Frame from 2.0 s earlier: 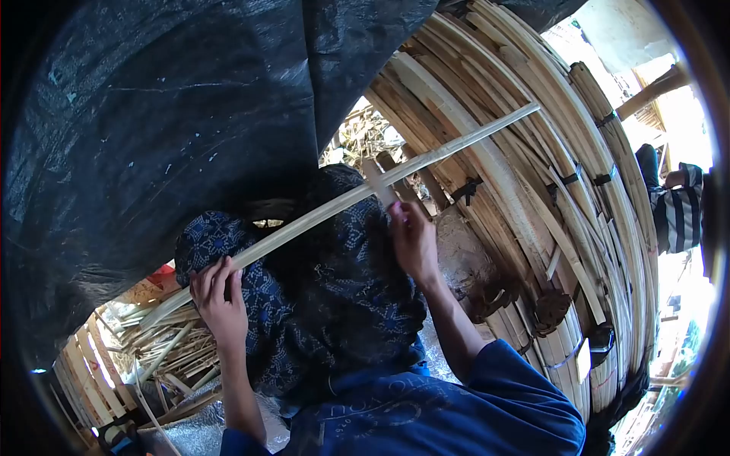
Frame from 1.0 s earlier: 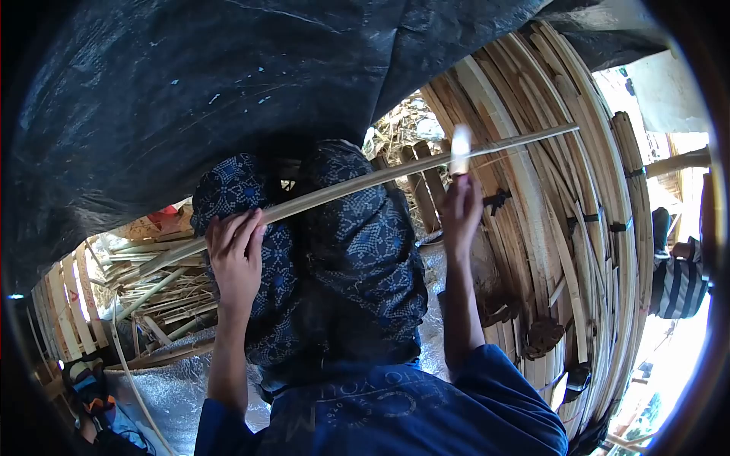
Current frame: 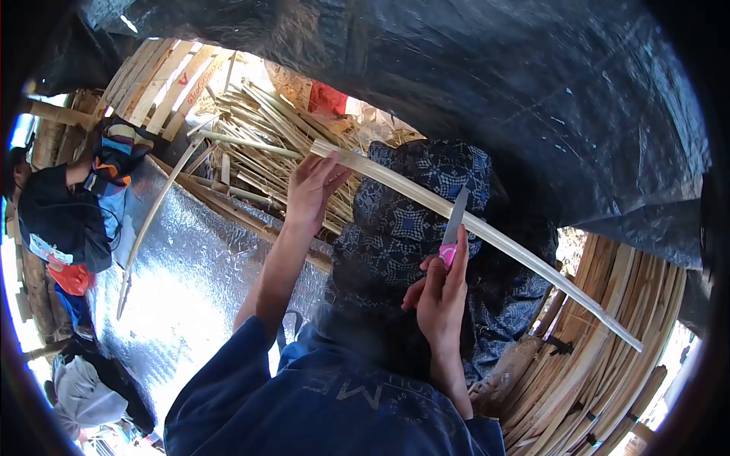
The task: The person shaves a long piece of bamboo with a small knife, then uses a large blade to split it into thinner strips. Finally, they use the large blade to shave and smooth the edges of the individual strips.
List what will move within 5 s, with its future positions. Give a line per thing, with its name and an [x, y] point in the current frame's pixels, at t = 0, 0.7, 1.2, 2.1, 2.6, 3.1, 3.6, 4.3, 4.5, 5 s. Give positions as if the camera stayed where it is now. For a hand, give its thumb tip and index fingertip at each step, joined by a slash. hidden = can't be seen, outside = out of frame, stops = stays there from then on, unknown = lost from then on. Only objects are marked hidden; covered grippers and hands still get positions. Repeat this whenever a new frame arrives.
long bamboo strip: [479, 228] [485, 239] [485, 256] [515, 271] [522, 275] [535, 284] [542, 289] stops
small pink-handled knife: [453, 230] [450, 236] [465, 256] [513, 301] [476, 282] [558, 306] [577, 328] [579, 326] [575, 329] [607, 344]
left hand: [331, 153]/[331, 147] [348, 180]/[355, 176] [335, 176]/[355, 170] [456, 244]/[468, 232] [458, 243]/[466, 231] [460, 244]/[468, 231] [460, 243]/[467, 231] [461, 244]/[468, 231] [464, 246]/[468, 233] [460, 247]/[466, 237]
right hand: [439, 263]/[462, 226] [435, 266]/[466, 233] [460, 285]/[466, 265] [512, 313]/[512, 304] [480, 314]/[466, 323] [544, 330]/[540, 318] [566, 346]/[558, 336] [565, 346]/[559, 337] [563, 345]/[556, 338] [600, 359]/[594, 349]

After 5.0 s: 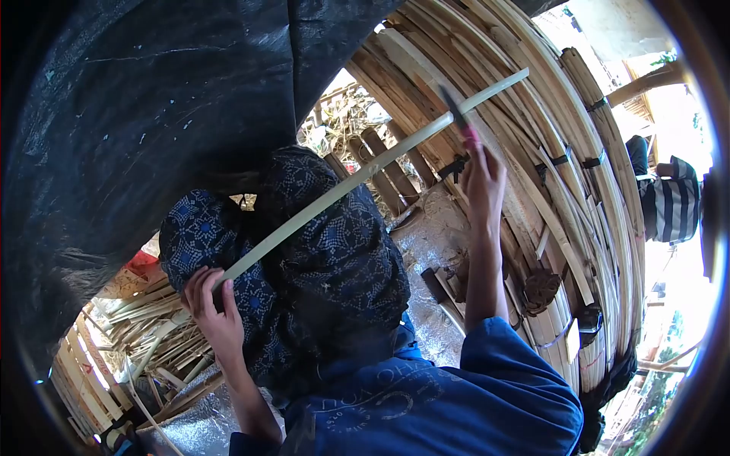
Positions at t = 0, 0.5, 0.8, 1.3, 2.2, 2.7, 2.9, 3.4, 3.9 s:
long bamboo strip: [333, 195] [344, 193] [343, 195] [346, 193] [357, 192] stops
small pink-handled knife: [463, 125] [460, 132] [448, 141] [383, 190] [489, 139] [423, 174] [387, 191] [445, 139] [390, 189]
left hand: [226, 280]/[219, 272] [229, 284]/[223, 278] [229, 284]/[222, 279] [228, 284]/[223, 280] [232, 290]/[229, 284] [241, 289]/[232, 283] stops
right hand: [475, 143]/[460, 145] [473, 155]/[461, 161] [458, 168]/[455, 142] [427, 211]/[408, 191] [494, 166]/[491, 153] [419, 205]/[417, 204] [402, 205]/[403, 211] [451, 152]/[450, 185] [424, 174]/[431, 207]

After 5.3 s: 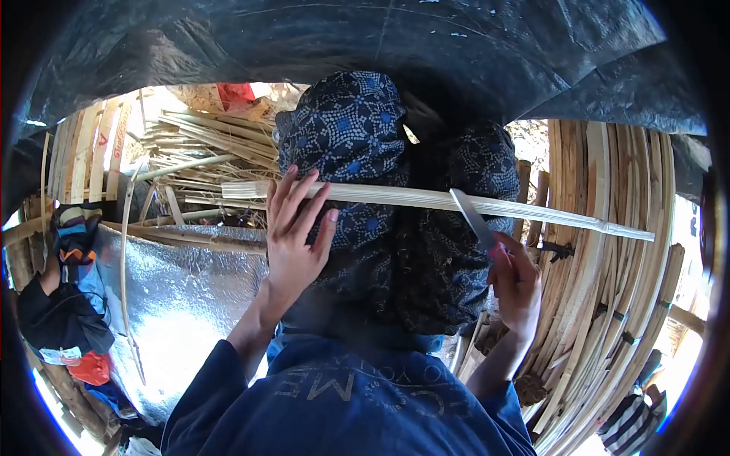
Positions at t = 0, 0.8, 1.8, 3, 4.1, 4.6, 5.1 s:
long bamboo strip: [433, 199] [427, 198] [491, 205] [522, 207] [523, 206] [515, 206] [450, 199]
small pink-handled knife: [480, 228] [397, 216] [538, 241] [579, 225] [560, 221] [542, 212] [476, 318]
left hand: [332, 213]/[328, 187] [357, 244]/[338, 189] [429, 200]/[422, 185] [478, 206]/[462, 194] [479, 206]/[463, 192] [477, 206]/[463, 193] [392, 255]/[392, 251]
right hand: [497, 253]/[496, 230] [428, 236]/[423, 216] [540, 253]/[526, 251] [575, 243]/[582, 229] [556, 232]/[565, 218] [544, 230]/[552, 215] [486, 278]/[490, 272]

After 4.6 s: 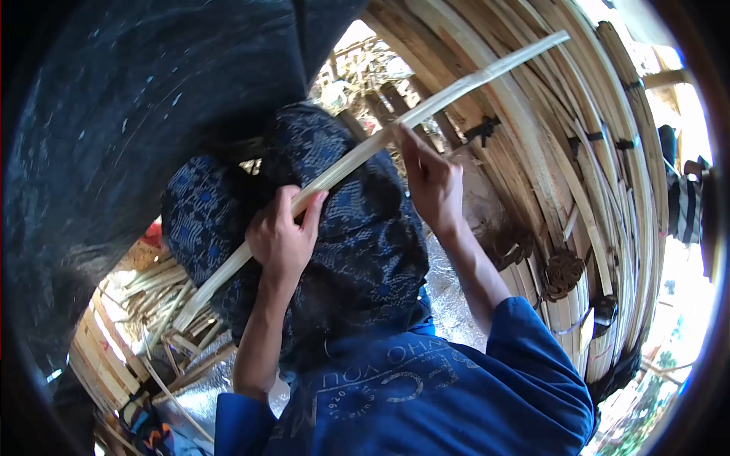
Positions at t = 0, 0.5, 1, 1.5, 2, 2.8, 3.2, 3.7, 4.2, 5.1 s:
long bamboo strip: [359, 155] [275, 222] [271, 228] [345, 170] [354, 166] [303, 201] [319, 190] [349, 163] [360, 154] [361, 151]
small pink-handled knife: [395, 132] [451, 255] [443, 215] [477, 229] [473, 221] stops
large metal-handled blade: [459, 266] [459, 266] [459, 266] [459, 266] [452, 250] [456, 291] [452, 206] [449, 150] [468, 137] [472, 134]
left hand: [320, 193]/[298, 196] [278, 296]/[273, 295] [209, 308]/[206, 304] [254, 279]/[254, 270] [276, 274]/[276, 267] [245, 277]/[244, 272] [288, 221]/[275, 196] [342, 182]/[339, 161] [347, 176]/[324, 170] [344, 172]/[326, 172]
right hand: [411, 146]/[407, 126] [432, 213]/[433, 205] [442, 212]/[443, 204] [479, 216]/[484, 202] [457, 249]/[460, 239] [449, 302]/[460, 292] [466, 197]/[449, 200] [453, 122]/[443, 137] [465, 97]/[458, 110] [467, 91]/[464, 111]

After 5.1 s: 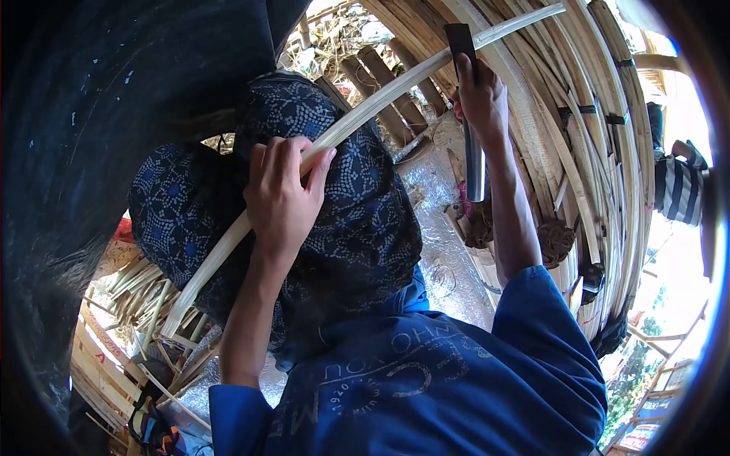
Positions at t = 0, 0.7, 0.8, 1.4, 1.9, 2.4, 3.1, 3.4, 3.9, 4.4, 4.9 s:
long bamboo strip: [348, 124] [353, 122] [354, 124] [335, 130] [330, 137] [372, 116] [348, 135] [257, 232] outside hidden hidden
large metal-handled blade: [469, 103] [479, 101] [479, 104] [465, 101] [467, 118] [496, 83] [449, 122] [503, 115] [432, 198] [641, 298] [693, 289]
left hand: [328, 149]/[308, 150] [329, 154]/[310, 149] [308, 173]/[290, 168] [257, 207]/[241, 231] [275, 194]/[261, 220] [271, 209]/[252, 233] [271, 205]/[254, 230] [137, 315]/[147, 333] unknown
right hand: [463, 57]/[456, 77] [469, 49]/[460, 75] [469, 48]/[463, 81] [441, 54]/[448, 87] [470, 63]/[455, 97] [490, 34]/[482, 66] [437, 67]/[436, 103] [483, 91]/[473, 73] [404, 253]/[405, 196] [693, 202]/[662, 219] unknown

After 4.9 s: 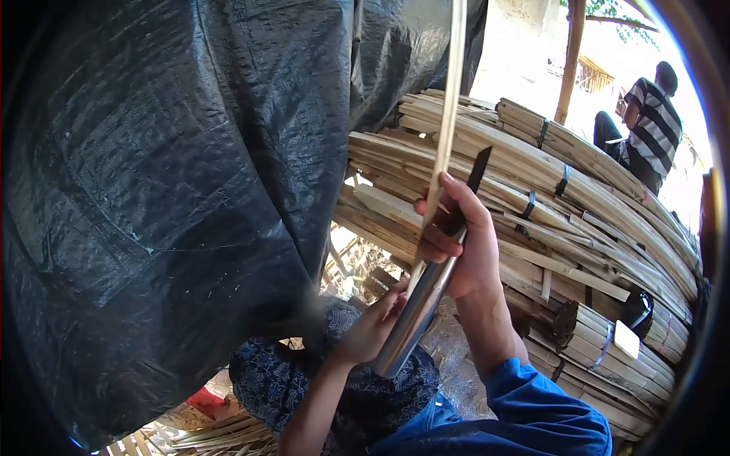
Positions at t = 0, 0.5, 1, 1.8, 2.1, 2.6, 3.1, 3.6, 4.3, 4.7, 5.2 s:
long bamboo strip: [448, 120] [401, 248] [390, 300] [389, 278] [387, 276] [386, 286] [377, 292] [374, 291] [369, 322] [366, 319] [376, 289]
large metal-handled blade: [436, 268] [427, 300] [415, 368] [376, 346] [373, 349] [368, 354] [365, 357] [362, 359] [363, 349] [358, 360] [362, 355]
left hand: [401, 302]/[412, 278] [294, 400]/[305, 409] [338, 410]/[338, 421] [366, 356]/[356, 357] [366, 358]/[359, 352] [364, 364]/[360, 361] [355, 366]/[356, 370] [350, 373]/[352, 375] [330, 440]/[328, 447] [327, 439]/[326, 447] [355, 373]/[352, 378]
right hand: [455, 174]/[432, 191] [411, 287]/[412, 280] [410, 363]/[403, 355] [367, 354]/[395, 351] [368, 357]/[394, 352] [360, 361]/[392, 353] [357, 366]/[387, 354] [352, 366]/[387, 358] [354, 355]/[387, 350] [350, 367]/[385, 361] [354, 362]/[389, 356]

